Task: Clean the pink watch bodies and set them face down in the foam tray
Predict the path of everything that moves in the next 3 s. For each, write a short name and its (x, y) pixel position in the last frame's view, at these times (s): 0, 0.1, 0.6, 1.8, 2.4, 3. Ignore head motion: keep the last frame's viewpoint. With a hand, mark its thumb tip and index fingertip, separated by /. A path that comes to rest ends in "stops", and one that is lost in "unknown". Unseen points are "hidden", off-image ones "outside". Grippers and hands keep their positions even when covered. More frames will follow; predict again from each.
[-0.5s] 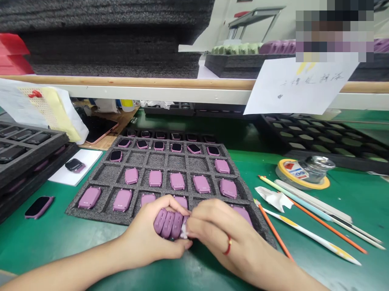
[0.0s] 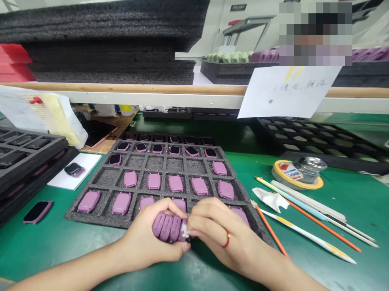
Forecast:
small white cleaning tool: (186, 230) (189, 222) (188, 224) (195, 209) (236, 206) (286, 203)
white wiping cloth: (271, 200) (271, 200) (271, 200) (271, 200) (271, 200) (177, 237)
left hand: (186, 246)/(182, 221) (186, 245)/(181, 221) (187, 247)/(182, 221) (186, 249)/(181, 222) (183, 239)/(180, 218) (184, 245)/(177, 220)
right hand: (192, 222)/(185, 225) (194, 217)/(188, 221) (194, 220)/(187, 223) (203, 202)/(198, 205) (275, 188)/(273, 191) (183, 233)/(176, 236)

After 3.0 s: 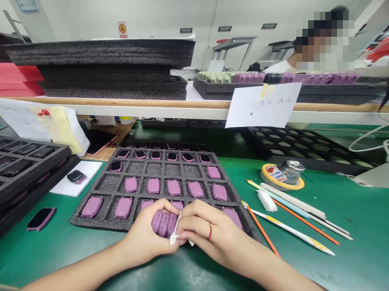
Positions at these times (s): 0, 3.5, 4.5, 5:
small white cleaning tool: (266, 200) (266, 200) (205, 224) (199, 217)
white wiping cloth: (177, 232) (243, 186) stops
white and yellow toothbrush: (291, 230) hidden (281, 226) (281, 226)

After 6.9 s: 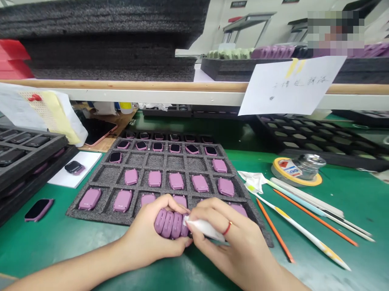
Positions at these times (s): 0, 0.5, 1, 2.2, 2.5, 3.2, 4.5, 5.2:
stack of pink watch bodies: (171, 224) (172, 225) (172, 223) (169, 224) (169, 225) (171, 224) (173, 241) (173, 246)
small white cleaning tool: (205, 228) (204, 231) (206, 226) hidden hidden (280, 206) stops
white wiping cloth: (252, 181) (252, 181) (252, 181) (248, 179) (240, 170) (206, 199) (254, 190) (254, 190)
left hand: (188, 241)/(182, 217) (187, 240)/(182, 218) (188, 241)/(180, 217) (186, 243)/(180, 219) (187, 245)/(181, 219) (187, 247)/(181, 219) (197, 267)/(187, 224) (203, 280)/(190, 219)
right hand: (195, 222)/(189, 225) (198, 221)/(190, 225) (200, 217)/(191, 221) (254, 169)/(262, 173) (246, 170)/(252, 173) (211, 195)/(205, 197) (221, 188)/(207, 178) (181, 232)/(165, 196)

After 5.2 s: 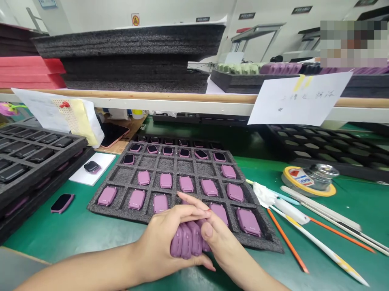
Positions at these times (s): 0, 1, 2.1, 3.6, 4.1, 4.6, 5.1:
stack of pink watch bodies: (188, 239) (190, 227) (192, 238) (190, 249) (191, 242) (192, 236) (203, 246)
left hand: (218, 271)/(205, 215) (217, 253)/(190, 190) (220, 280)/(202, 216) (211, 272)/(213, 231) unknown
right hand: (198, 225)/(178, 196) (179, 231)/(196, 183) (182, 258)/(192, 194) (188, 278)/(197, 199) unknown

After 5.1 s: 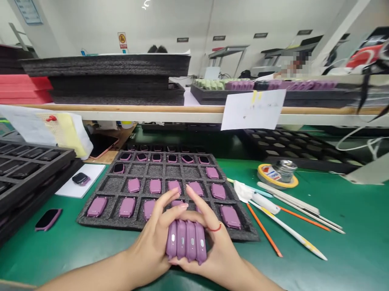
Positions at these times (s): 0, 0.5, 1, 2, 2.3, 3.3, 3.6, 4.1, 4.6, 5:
stack of pink watch bodies: (187, 241) (186, 243) (182, 253) (169, 231) (167, 232) (167, 230) (167, 226) (162, 229) (166, 226) (164, 226)
pink watch body: hidden hidden hidden (180, 233) (179, 233) (181, 232) (182, 237) (180, 231) (189, 171) (186, 172)
left hand: (192, 254)/(185, 206) (188, 253)/(184, 207) (189, 279)/(195, 227) (167, 217)/(186, 217) (164, 212)/(194, 235) (172, 222)/(186, 217) (177, 221)/(183, 219) (168, 211)/(185, 222) (172, 215)/(184, 215) (163, 199)/(181, 223)
right hand: (171, 259)/(188, 187) (171, 259)/(186, 187) (163, 274)/(179, 189) (201, 226)/(199, 206) (175, 255)/(178, 213) unknown

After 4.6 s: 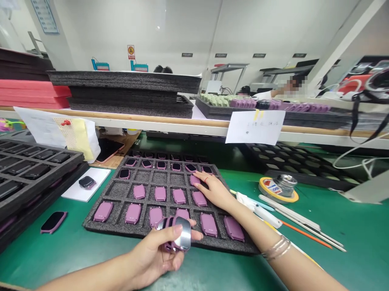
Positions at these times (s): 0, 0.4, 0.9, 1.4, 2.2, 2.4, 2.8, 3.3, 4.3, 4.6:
pink watch body: (182, 234) (181, 232) (181, 227) (183, 237) (182, 235) (183, 241) (184, 235) (176, 178) stops
left hand: (182, 223)/(192, 223) (173, 206)/(190, 231) (175, 205)/(187, 225) (175, 209)/(194, 228) (177, 212)/(191, 231) (181, 217)/(189, 234) (177, 212)/(189, 232) (182, 220)/(188, 233) (168, 204)/(179, 229) (172, 207)/(184, 231)
right hand: (193, 180)/(193, 172) (180, 257)/(185, 234) (187, 227)/(191, 232) (219, 204)/(220, 199) (184, 263)/(178, 245) (177, 254)/(179, 218) (181, 251)/(180, 215) (176, 179)/(174, 170) (172, 249)/(177, 237) (187, 224)/(185, 230)

